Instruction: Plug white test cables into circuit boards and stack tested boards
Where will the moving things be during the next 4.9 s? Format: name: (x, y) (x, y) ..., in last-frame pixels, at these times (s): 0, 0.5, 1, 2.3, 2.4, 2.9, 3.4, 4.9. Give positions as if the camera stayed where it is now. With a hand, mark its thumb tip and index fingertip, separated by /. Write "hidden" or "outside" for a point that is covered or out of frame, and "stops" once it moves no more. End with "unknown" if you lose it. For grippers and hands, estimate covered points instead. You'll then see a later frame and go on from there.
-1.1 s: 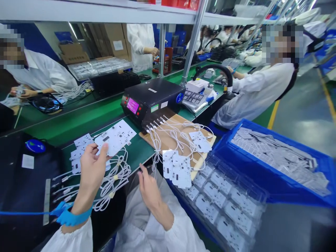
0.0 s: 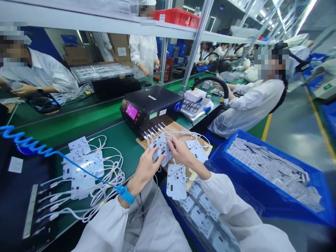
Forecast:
stack of white circuit boards: (161, 148) (158, 146) (154, 144) (164, 164) (165, 164) (163, 163) (156, 156) (169, 157)
left hand: (164, 154)/(161, 148) (154, 147)/(155, 151) (149, 147)/(151, 148) (168, 167)/(166, 168) (167, 167)/(165, 168) (161, 164)/(158, 161) (153, 159)/(150, 156) (172, 160)/(164, 155)
right hand: (168, 142)/(169, 146) (167, 153)/(171, 154) (166, 152)/(165, 153) (167, 158)/(171, 160) (169, 157)/(173, 160) (175, 171)/(181, 170) (175, 187)/(170, 171) (174, 153)/(176, 155)

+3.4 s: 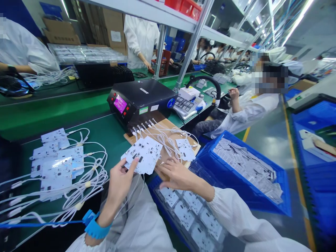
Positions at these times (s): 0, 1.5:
stack of white circuit boards: (143, 155) (157, 155)
left hand: (140, 157)/(137, 153) (160, 159)/(152, 153)
right hand: (161, 186)/(157, 170) (163, 151)/(165, 153)

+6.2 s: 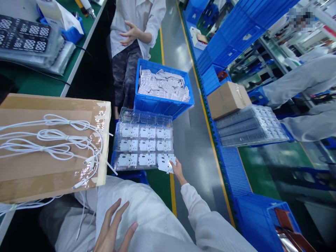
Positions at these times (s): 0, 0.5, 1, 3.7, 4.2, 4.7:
stack of white circuit boards: (166, 162) (166, 163) (169, 164) (147, 175) (142, 149) hidden
right hand: (169, 161)/(171, 157) (170, 162)/(171, 159) (171, 160)/(172, 159) (148, 170)/(148, 165) (145, 146)/(145, 144) unknown

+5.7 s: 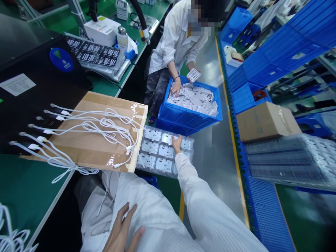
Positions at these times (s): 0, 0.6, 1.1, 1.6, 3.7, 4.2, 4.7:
left hand: (135, 222)/(136, 205) (138, 220)/(137, 203) (135, 222)/(130, 196) unknown
right hand: (172, 134)/(176, 133) (163, 146)/(169, 142) unknown

